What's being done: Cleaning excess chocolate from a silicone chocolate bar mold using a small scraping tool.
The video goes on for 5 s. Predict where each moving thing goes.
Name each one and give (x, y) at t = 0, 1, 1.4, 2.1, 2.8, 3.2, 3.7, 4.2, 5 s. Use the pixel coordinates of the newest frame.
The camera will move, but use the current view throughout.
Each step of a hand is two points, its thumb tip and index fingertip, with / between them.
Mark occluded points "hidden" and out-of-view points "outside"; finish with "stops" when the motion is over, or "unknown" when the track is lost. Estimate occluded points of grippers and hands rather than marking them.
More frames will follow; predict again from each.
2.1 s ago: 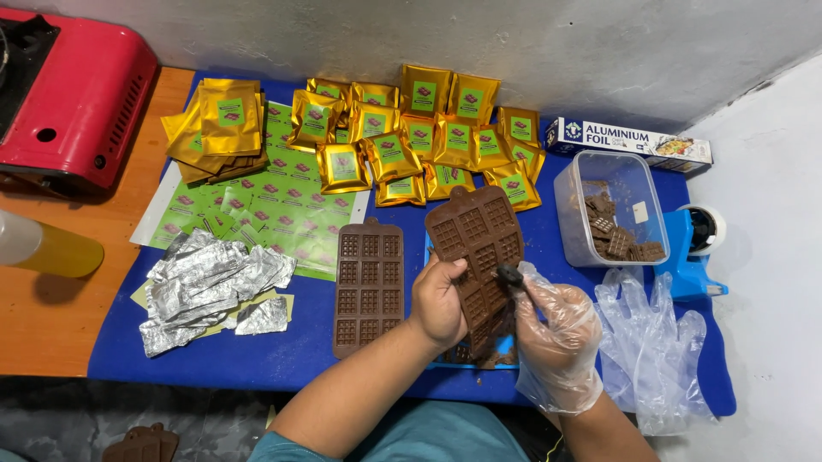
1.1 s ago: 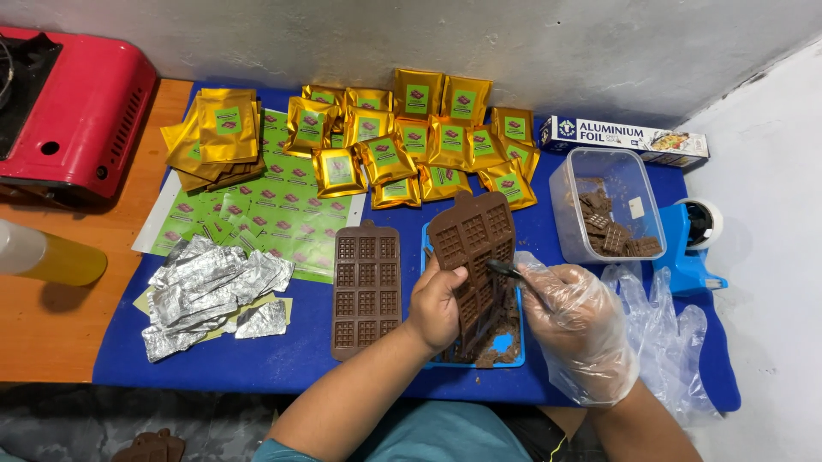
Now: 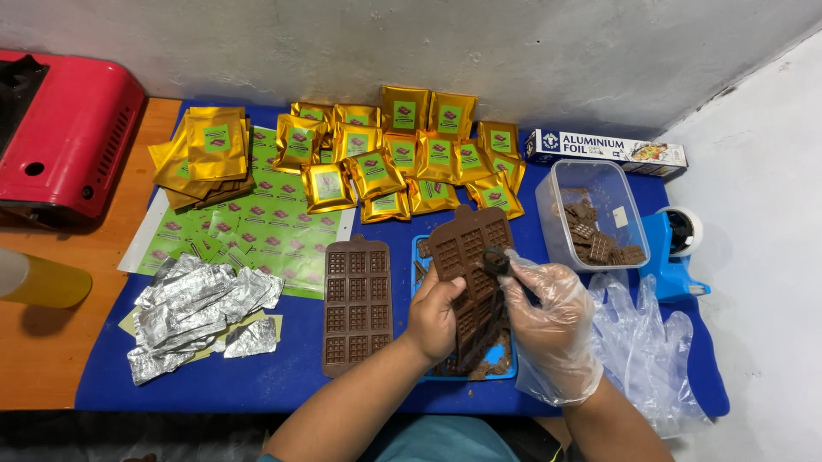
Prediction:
brown silicone chocolate mold: (475, 280) (484, 292) (488, 295) (489, 299) (491, 303) (488, 304) (492, 302) (490, 300) (486, 298)
small black-handled scissors: (512, 275) (502, 286) (496, 293) (506, 287) (505, 301) (502, 302) (510, 280) (507, 282) (498, 291)
left hand: (462, 287)/(476, 255) (462, 253)/(509, 261) (470, 250)/(511, 262) (479, 265)/(517, 276) (478, 255)/(518, 264) (475, 256)/(516, 265) (467, 257)/(516, 261) (462, 248)/(518, 256) (471, 250)/(514, 262)
right hand: (504, 274)/(510, 263) (501, 284)/(499, 273) (498, 288)/(495, 280) (509, 285)/(506, 283) (508, 297)/(504, 292) (504, 298)/(501, 295) (510, 281)/(511, 269) (504, 283)/(504, 270) (498, 286)/(494, 279)

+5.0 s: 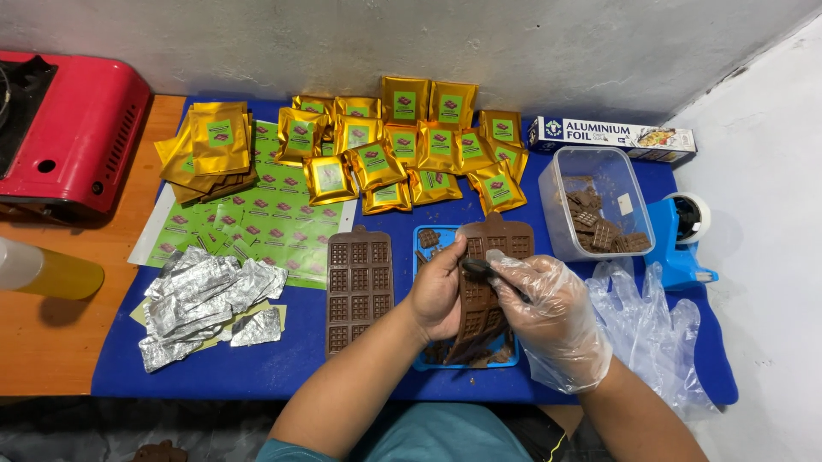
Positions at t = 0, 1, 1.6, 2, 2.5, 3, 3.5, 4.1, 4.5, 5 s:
brown silicone chocolate mold: (484, 286) (496, 276) (491, 260) (492, 271) (492, 263) (492, 265) (500, 266) (500, 266) (496, 266) (490, 264)
small black-handled scissors: (496, 278) (539, 265) (538, 269) (530, 274) (514, 290) (512, 291) (503, 299) (502, 299) (570, 272) (554, 287)
left hand: (469, 238)/(513, 250) (480, 270)/(501, 262) (473, 271)/(491, 250) (473, 276)/(491, 259) (465, 270)/(485, 263) (470, 262)/(493, 258) (483, 262)/(500, 271) (482, 265)/(508, 270) (471, 258)/(508, 261) (466, 289)/(494, 254)
right hand: (496, 274)/(491, 266) (529, 269)/(539, 256) (534, 271)/(539, 261) (529, 271)/(529, 261) (520, 286)/(515, 280) (520, 290)/(516, 283) (507, 291)/(502, 286) (508, 294)/(501, 291) (564, 271)/(570, 262) (551, 285)/(554, 277)

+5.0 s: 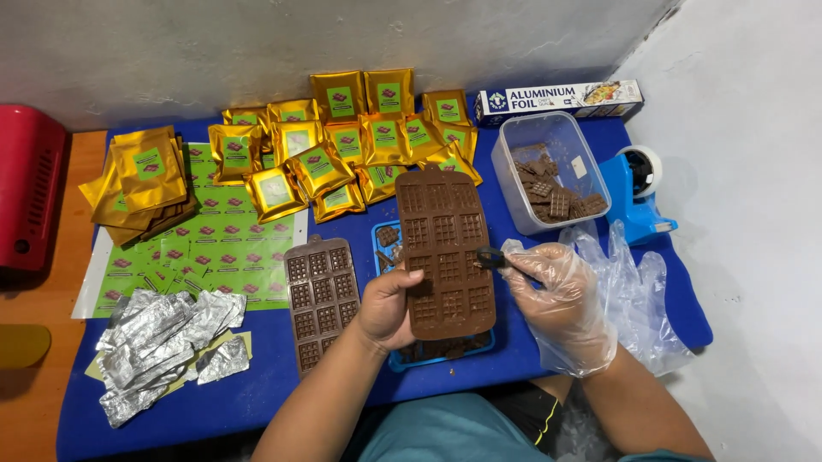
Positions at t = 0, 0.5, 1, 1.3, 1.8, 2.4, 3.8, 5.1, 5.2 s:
brown silicone chocolate mold: (446, 253) (444, 262) (443, 264) (439, 278) (439, 273) (439, 274) (430, 265) (427, 258) (426, 256)
small black-handled scissors: (510, 267) (505, 267) (503, 277) (502, 277) (510, 271) (508, 282) (502, 282) stops
left hand: (424, 283)/(449, 242) (419, 280)/(446, 257) (408, 288)/(441, 256) (421, 302)/(451, 267) (419, 297)/(450, 261) (430, 275)/(470, 244) (418, 275)/(463, 238) (409, 270)/(459, 231) (410, 267)/(460, 229)
right hand: (508, 265)/(508, 256) (507, 260)/(503, 254) (506, 269)/(501, 266) (506, 272)/(496, 267) (516, 267)/(509, 263) (513, 276)/(507, 274) (508, 276)/(500, 272) stops

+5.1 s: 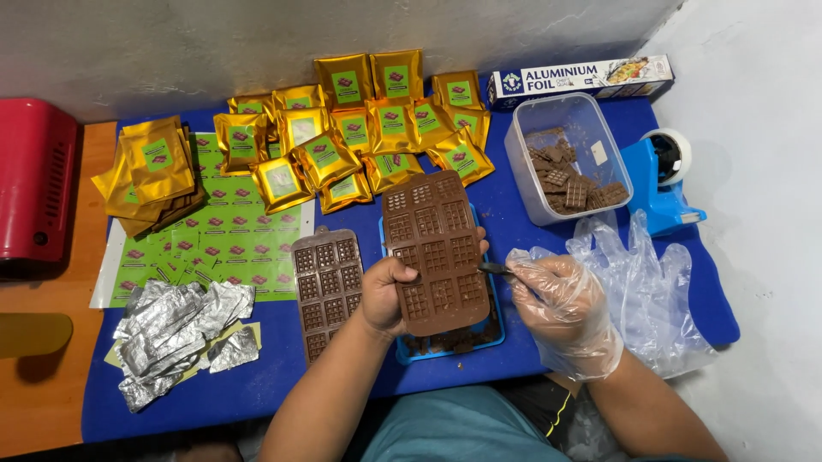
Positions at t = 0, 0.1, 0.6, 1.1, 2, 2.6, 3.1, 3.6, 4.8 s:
brown silicone chocolate mold: (435, 254) (434, 252) (432, 250) (429, 247) (426, 246) (427, 246) (427, 243) (425, 233) (423, 226)
small black-handled scissors: (512, 275) (512, 275) (513, 274) (515, 278) (510, 270) (496, 281) (508, 270) (518, 274) (507, 275)
left hand: (416, 267)/(470, 226) (417, 264)/(470, 223) (412, 268)/(467, 220) (406, 265)/(461, 211) (419, 273)/(461, 217) (422, 249)/(461, 218) (416, 241)/(456, 219) (446, 290)/(464, 242) (443, 281)/(453, 247)
right hand: (519, 270)/(512, 267) (520, 269)/(511, 264) (522, 269)/(509, 263) (518, 270)/(511, 266) (514, 265)/(506, 259) (497, 273)/(491, 268) (508, 265)/(505, 258) (518, 268)/(519, 263) (507, 272)/(507, 268)

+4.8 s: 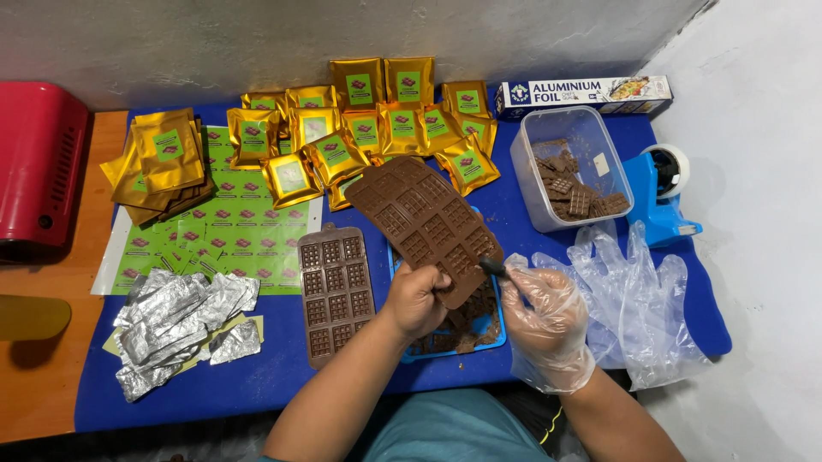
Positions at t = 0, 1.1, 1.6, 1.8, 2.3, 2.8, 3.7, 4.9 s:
small black-handled scissors: (510, 277) (511, 270) (488, 288) (488, 288) (493, 297) (489, 295) (490, 308) (491, 304)
left hand: (444, 284)/(455, 250) (449, 276)/(459, 255) (450, 270)/(458, 251) (450, 272)/(460, 256) (464, 262)/(474, 255) (466, 267)/(477, 265) (463, 273)/(475, 271) (464, 280)/(476, 275)
right hand: (510, 274)/(510, 269) (512, 266)/(511, 260) (484, 288)/(485, 280) (484, 288)/(486, 280) (495, 292)/(489, 291) (496, 289)/(495, 296) (500, 304)/(499, 307) (497, 297)/(494, 302)

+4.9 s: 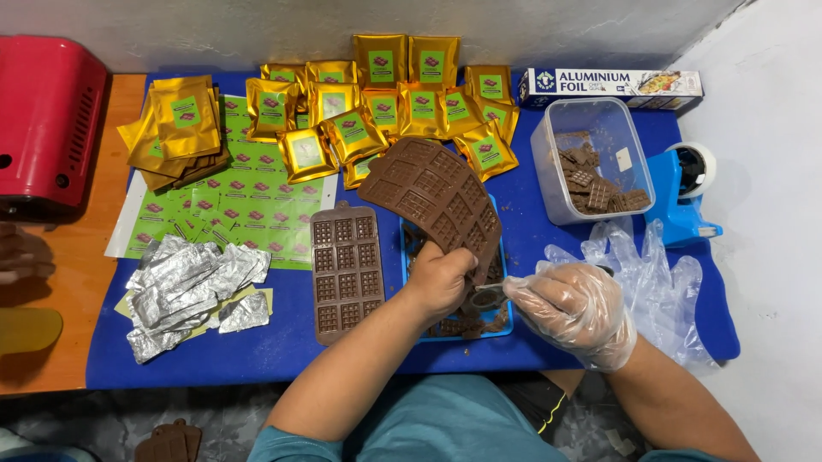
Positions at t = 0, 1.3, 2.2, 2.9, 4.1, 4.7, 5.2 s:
brown silicone chocolate mold: (437, 203) (420, 229) (421, 205) (467, 268) stops
small black-handled scissors: (509, 289) (496, 271) (549, 241) (512, 255) (524, 262) (512, 273) (515, 274)
left hand: (477, 266)/(490, 261) (443, 283)/(457, 261) (442, 264)/(461, 243) (439, 246)/(477, 222) (455, 240)/(454, 235) (431, 216)/(451, 203) (453, 228)/(446, 233)
right hand: (514, 282)/(512, 287) (504, 270)/(493, 273) (530, 246)/(543, 229) (511, 269)/(520, 259) (523, 276)/(531, 266) (511, 289)/(519, 274) (514, 289)/(523, 274)

